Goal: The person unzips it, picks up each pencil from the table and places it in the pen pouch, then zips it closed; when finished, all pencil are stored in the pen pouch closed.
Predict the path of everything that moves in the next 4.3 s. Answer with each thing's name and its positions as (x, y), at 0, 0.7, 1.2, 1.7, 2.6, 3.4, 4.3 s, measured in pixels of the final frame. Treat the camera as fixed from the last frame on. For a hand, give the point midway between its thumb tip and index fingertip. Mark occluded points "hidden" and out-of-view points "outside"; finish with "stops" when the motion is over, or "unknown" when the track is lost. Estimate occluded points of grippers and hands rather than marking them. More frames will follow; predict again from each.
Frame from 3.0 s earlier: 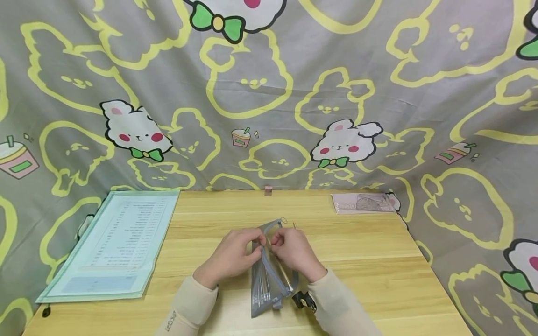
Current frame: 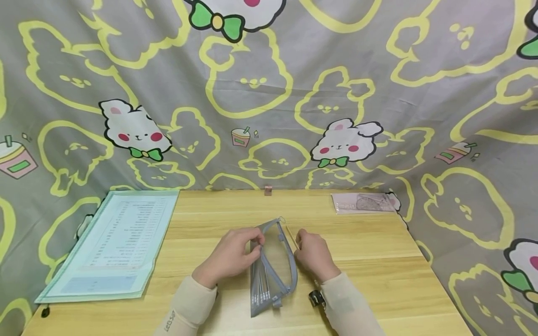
thin yellow pencil: (298, 252) (295, 259) (289, 262) (284, 261) (276, 261) hidden hidden
right hand: (299, 250) (295, 249) (287, 252) (281, 251) (272, 250) (272, 274) (302, 224)

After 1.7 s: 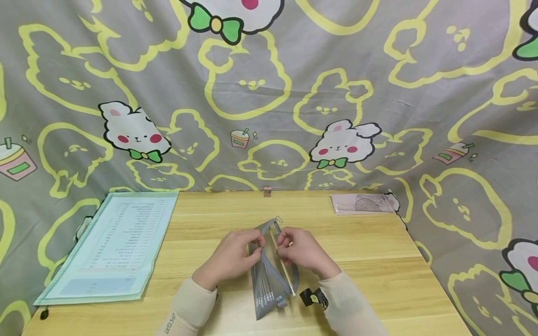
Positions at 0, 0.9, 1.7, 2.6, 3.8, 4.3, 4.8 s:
gray mesh pen pouch: (272, 270) (270, 270) (267, 270) (277, 272) (274, 259) (285, 245) (278, 245)
left hand: (262, 252) (263, 252) (261, 251) (260, 252) (258, 245) (255, 255) (238, 241)
right hand: (280, 252) (272, 251) (271, 275) (301, 225) (307, 232) (321, 230) (319, 238)

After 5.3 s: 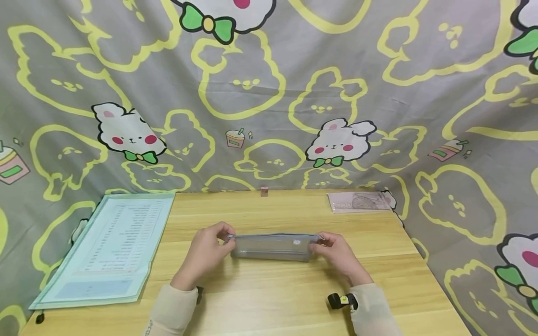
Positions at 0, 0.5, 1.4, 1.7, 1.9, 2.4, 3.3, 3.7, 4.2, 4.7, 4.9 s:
left hand: (233, 242) (246, 239) (318, 239) (316, 235) (310, 231) (301, 234) (297, 236) (294, 238) (301, 237) (294, 237) (285, 232)
right hand: (312, 251) (312, 251) (309, 249) (309, 249) (307, 248) (312, 248) (308, 244) (308, 245) (303, 244) (304, 243) (309, 243)

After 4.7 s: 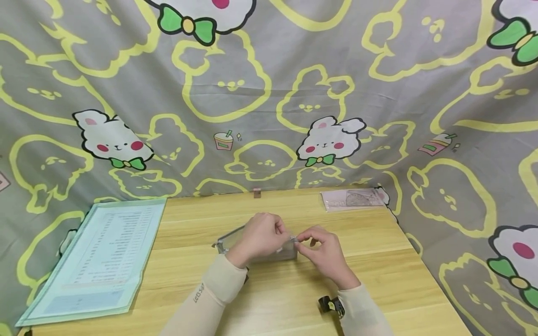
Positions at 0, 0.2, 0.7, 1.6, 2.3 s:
gray mesh pen pouch: (259, 247) (264, 247) (273, 243) (275, 246) (274, 252)
left hand: (286, 239) (277, 235) (246, 231) (218, 240) (220, 239)
right hand: (296, 245) (302, 244) (315, 244) (322, 245) (320, 245)

